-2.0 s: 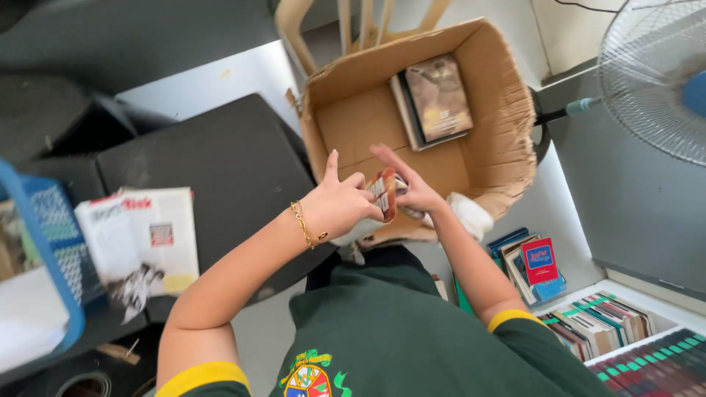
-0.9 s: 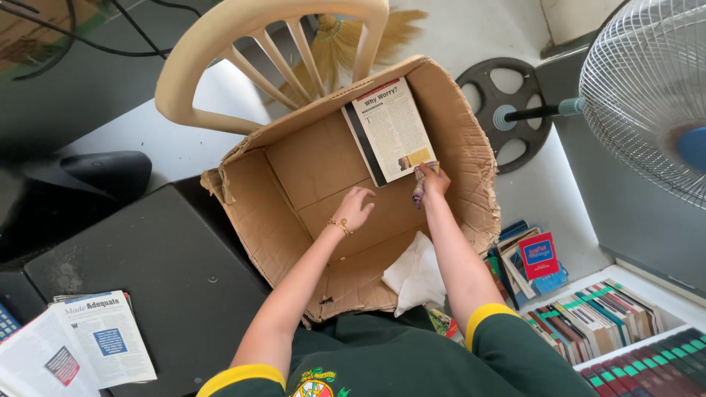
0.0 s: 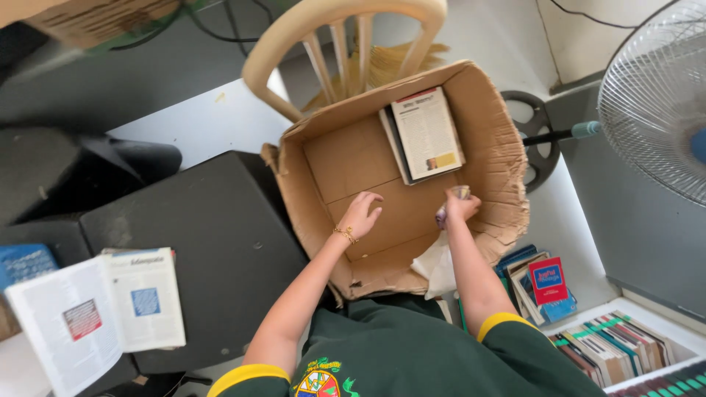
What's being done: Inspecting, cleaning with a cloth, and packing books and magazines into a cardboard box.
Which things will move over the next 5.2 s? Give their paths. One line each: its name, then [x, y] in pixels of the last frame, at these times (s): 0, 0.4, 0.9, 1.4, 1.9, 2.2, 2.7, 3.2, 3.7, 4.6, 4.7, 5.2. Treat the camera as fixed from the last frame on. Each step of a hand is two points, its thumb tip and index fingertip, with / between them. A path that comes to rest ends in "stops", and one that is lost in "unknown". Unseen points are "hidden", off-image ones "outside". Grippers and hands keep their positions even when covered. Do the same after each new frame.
small plaid cleaning cloth: [450, 205] [351, 231] [360, 217] [467, 189] [468, 170] [469, 159] [470, 140] [341, 205] [204, 268] [258, 255] [260, 256] [249, 248]
"Why Worry?" magazine: [427, 135] [427, 135] [427, 135] [427, 135] [428, 116] [428, 118] [438, 116] [427, 112] stops
white "Operation Baby-Lift" magazine: [130, 303] [130, 303] [130, 303] [130, 303] [130, 303] [130, 303] [130, 303] [130, 303] [55, 278] [187, 213] [186, 214] [176, 242]
left hand: [378, 210]/[383, 200] [211, 290]/[217, 283] [240, 301]/[247, 300] [400, 218]/[408, 218] [401, 209]/[414, 207] [404, 208]/[416, 206] [373, 217]/[386, 210] [167, 303]/[134, 322] [88, 302]/[92, 303] [228, 242]/[185, 249] [228, 242]/[185, 250] [183, 280]/[182, 272]
right hand: [446, 189]/[469, 195] [350, 205]/[353, 207] [352, 190]/[356, 188] [433, 161]/[445, 142] [442, 140]/[462, 134] [443, 141]/[458, 138] [455, 134]/[479, 133] [323, 184]/[332, 178] [176, 253]/[181, 245] [220, 258]/[236, 237] [229, 254]/[233, 233] [234, 243]/[227, 237]

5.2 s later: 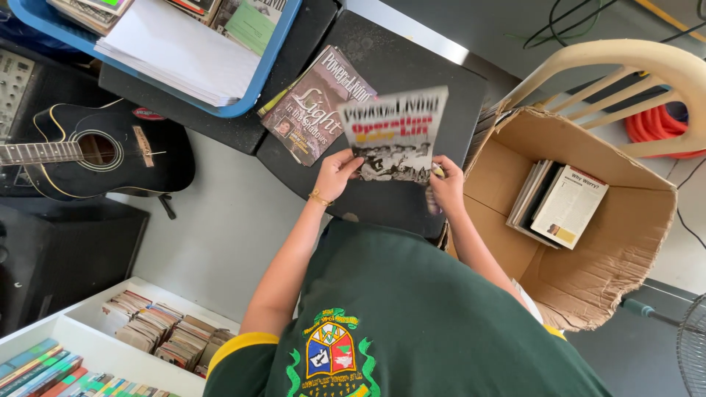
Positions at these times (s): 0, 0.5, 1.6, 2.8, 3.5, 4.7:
small plaid cleaning cloth: [434, 187] [434, 178] [447, 203] [387, 136] [464, 143] [413, 162]
white "Operation Baby-Lift" magazine: [393, 136] [387, 177] [363, 126] [398, 193] [402, 181] [396, 179]
left hand: [358, 161]/[359, 155] [381, 162]/[389, 152] [345, 149]/[351, 138] [388, 215]/[368, 191] [414, 203]/[417, 188] [368, 205]/[354, 155]
right hand: [426, 174]/[429, 167] [416, 169]/[422, 171] [441, 173]/[438, 167] [383, 134]/[392, 110] [486, 118]/[485, 101] [409, 169]/[414, 146]

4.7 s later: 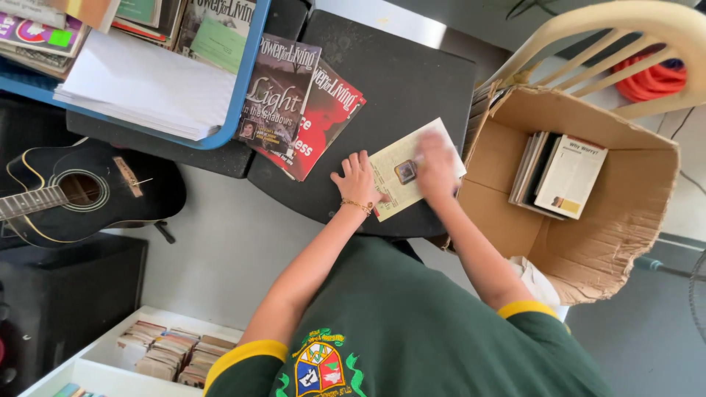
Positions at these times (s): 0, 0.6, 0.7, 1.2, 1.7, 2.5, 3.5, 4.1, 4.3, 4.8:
small plaid cleaning cloth: [426, 149] [491, 122] [422, 135] [368, 156] [437, 206] [404, 165] [438, 224] [566, 226] [575, 233] [535, 218]
white "Operation Baby-Lift" magazine: [410, 170] [392, 160] [381, 171] [385, 175] [389, 173] [375, 183] [421, 194] [610, 164] [633, 174] [573, 173]
left hand: [387, 201]/[363, 153] [384, 188]/[389, 181] [375, 199]/[380, 192] [368, 213]/[379, 202] [412, 210]/[410, 184] [366, 208]/[371, 184] [377, 189]/[385, 155] [574, 202]/[551, 159] [595, 202]/[585, 168] [536, 198]/[524, 170]
right hand: [423, 157]/[424, 133] [507, 103]/[517, 80] [421, 124]/[417, 101] [372, 163]/[356, 141] [420, 188]/[431, 192] [400, 172]/[402, 147] [433, 224]/[434, 207] [560, 223]/[568, 213] [586, 214]/[584, 217] [555, 206]/[551, 214]

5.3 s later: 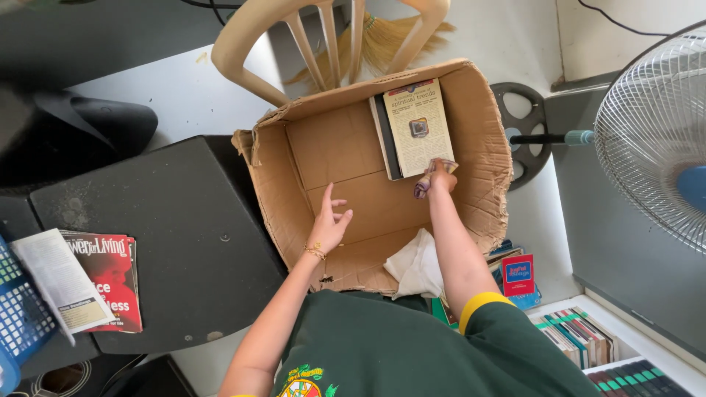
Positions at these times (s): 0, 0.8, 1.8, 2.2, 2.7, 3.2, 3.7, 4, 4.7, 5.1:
small plaid cleaning cloth: [427, 180] hidden [304, 234] [150, 291] [121, 315] [172, 270] [196, 281] [196, 276] [210, 199] [172, 220]
white "Operation Baby-Lift" magazine: [419, 128] [410, 120] [344, 192] stops
brown "Light in the Shadows" magazine: [61, 281] [61, 281] [61, 281] [61, 281] [58, 258] [107, 250] [234, 230] [236, 233] [259, 239] [235, 223]
left hand: [350, 212]/[330, 183] [328, 222]/[318, 204] [196, 309]/[199, 299] [58, 342]/[52, 344] [106, 303]/[44, 307] [137, 293]/[124, 280] [277, 277]/[268, 263] [281, 277]/[265, 260] [256, 239]/[259, 228] [249, 239]/[191, 236]
right hand: [435, 156]/[440, 167] [401, 148]/[419, 120] [285, 226]/[296, 208] [121, 291]/[119, 272] [132, 323]/[91, 306] [149, 262]/[140, 234] [194, 289]/[170, 301] [202, 266]/[170, 283] [214, 202]/[184, 181] [170, 217]/[133, 200]

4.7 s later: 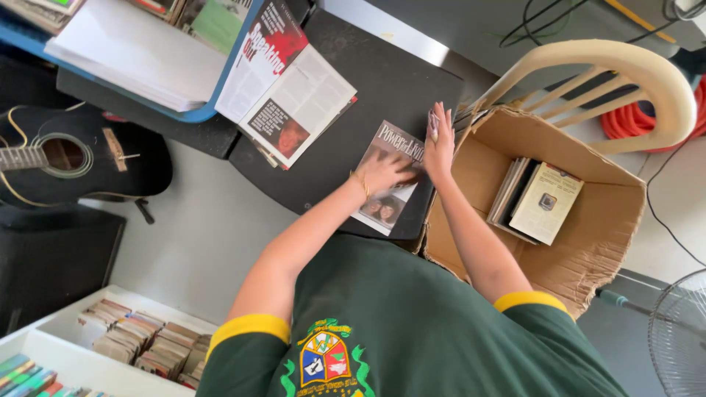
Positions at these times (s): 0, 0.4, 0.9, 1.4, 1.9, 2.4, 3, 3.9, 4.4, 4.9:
small plaid cleaning cloth: [432, 127] [436, 119] [408, 113] [422, 141] [465, 107] [363, 189] [430, 136] [392, 109] [423, 178] [474, 235]
brown "Light in the Shadows" magazine: [388, 179] [377, 155] [377, 161] [391, 150] [373, 114] [382, 174] [383, 171] [363, 160] [360, 161] [462, 191]
left hand: [401, 177]/[413, 172] [385, 173]/[356, 136] [366, 193]/[353, 162] [360, 168]/[350, 127] [373, 123]/[377, 118] [370, 219]/[376, 215] [384, 214]/[385, 210] [357, 200]/[356, 169] [356, 188]/[370, 171] [448, 234]/[462, 212]
right hand: [429, 130]/[436, 103] [434, 115]/[436, 87] [410, 121]/[413, 88] [419, 144]/[419, 120] [471, 89]/[480, 70] [357, 181]/[331, 177] [430, 139]/[423, 115] [394, 115]/[392, 82] [418, 163]/[427, 158] [455, 226]/[481, 208]

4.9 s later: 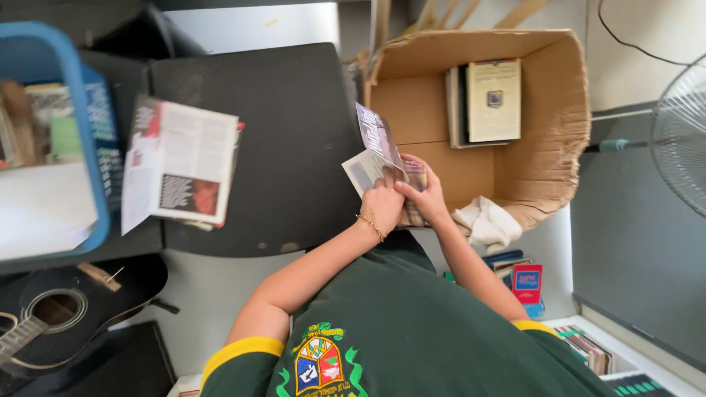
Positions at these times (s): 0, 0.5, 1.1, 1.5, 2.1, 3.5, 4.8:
small plaid cleaning cloth: [414, 182] [529, 130] [513, 94] [499, 104] [484, 106] [328, 169] [323, 119]
brown "Light in the Shadows" magazine: [375, 152] [491, 112] [496, 75] [495, 81] [504, 78] stops
red "A Voice for the Voiceless" magazine: [183, 163] [183, 163] [183, 163] [183, 163] [183, 163] [198, 111] [277, 136]
left hand: [399, 193]/[396, 166] [460, 111]/[457, 113] [467, 84]/[463, 89] [467, 87]/[460, 83] [448, 136]/[451, 121] [220, 153]/[174, 167] [255, 174]/[253, 167]
right hand: [392, 187]/[404, 153] [506, 113]/[510, 112] [506, 94]/[513, 79] [493, 105]/[501, 90] [472, 109]/[482, 88] [309, 170]/[307, 152] [303, 131]/[303, 116]

